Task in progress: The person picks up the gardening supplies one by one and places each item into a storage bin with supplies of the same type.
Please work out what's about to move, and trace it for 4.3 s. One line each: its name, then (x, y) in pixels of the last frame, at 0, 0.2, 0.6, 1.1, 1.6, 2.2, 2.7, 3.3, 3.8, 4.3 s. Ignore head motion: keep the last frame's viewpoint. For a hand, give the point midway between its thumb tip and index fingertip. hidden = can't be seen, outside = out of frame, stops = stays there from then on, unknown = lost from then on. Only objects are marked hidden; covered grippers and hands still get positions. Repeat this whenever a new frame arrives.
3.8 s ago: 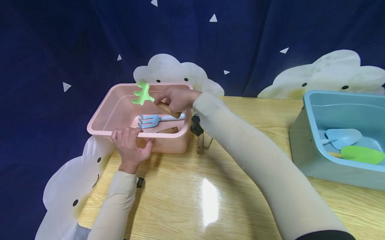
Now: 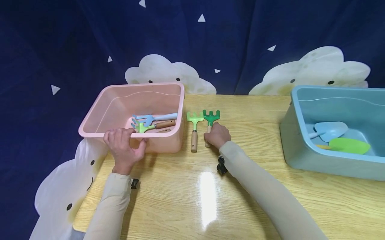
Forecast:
dark green rake with pale wooden handle: (210, 127) (210, 127) (212, 127) (215, 127) (216, 127) (214, 127) (215, 127) (217, 128) (219, 128) (223, 132)
right hand: (211, 134) (212, 133) (214, 130) (216, 127) (217, 130) (216, 130) (217, 130) (219, 131) (222, 132) (225, 137)

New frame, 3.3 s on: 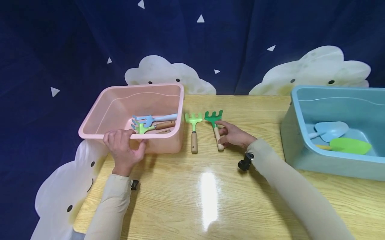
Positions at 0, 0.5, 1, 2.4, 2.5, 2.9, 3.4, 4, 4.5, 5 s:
dark green rake with pale wooden handle: (216, 129) (218, 129) (222, 133) (214, 121) (213, 120) (210, 119) (208, 118) (203, 114) (194, 104) (179, 98)
right hand: (218, 131) (222, 132) (224, 137) (217, 127) (217, 126) (215, 126) (213, 124) (207, 119) (200, 110) (186, 103)

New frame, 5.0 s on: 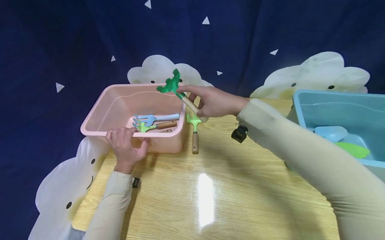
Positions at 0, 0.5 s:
dark green rake with pale wooden handle: (183, 98) (163, 95)
right hand: (190, 103) (170, 99)

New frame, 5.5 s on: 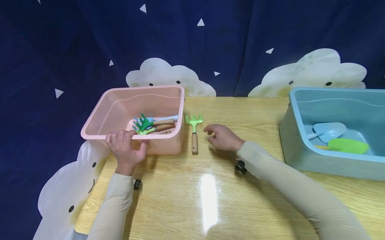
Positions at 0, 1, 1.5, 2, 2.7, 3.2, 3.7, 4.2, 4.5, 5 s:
right hand: (208, 134) (196, 141) (197, 142) (197, 139) (198, 134) (199, 133) (200, 136) (200, 136) (200, 137) (203, 138)

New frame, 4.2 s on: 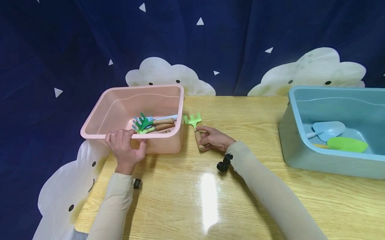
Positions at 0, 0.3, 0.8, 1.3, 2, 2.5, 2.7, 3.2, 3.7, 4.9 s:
light green rake with wooden handle: (196, 131) (196, 131) (198, 131) (204, 129) (201, 129) (203, 129) (206, 127) (208, 120) (193, 110) (160, 92)
right hand: (199, 136) (199, 136) (203, 137) (209, 136) (208, 137) (210, 139) (213, 137) (215, 132) (203, 122) (175, 100)

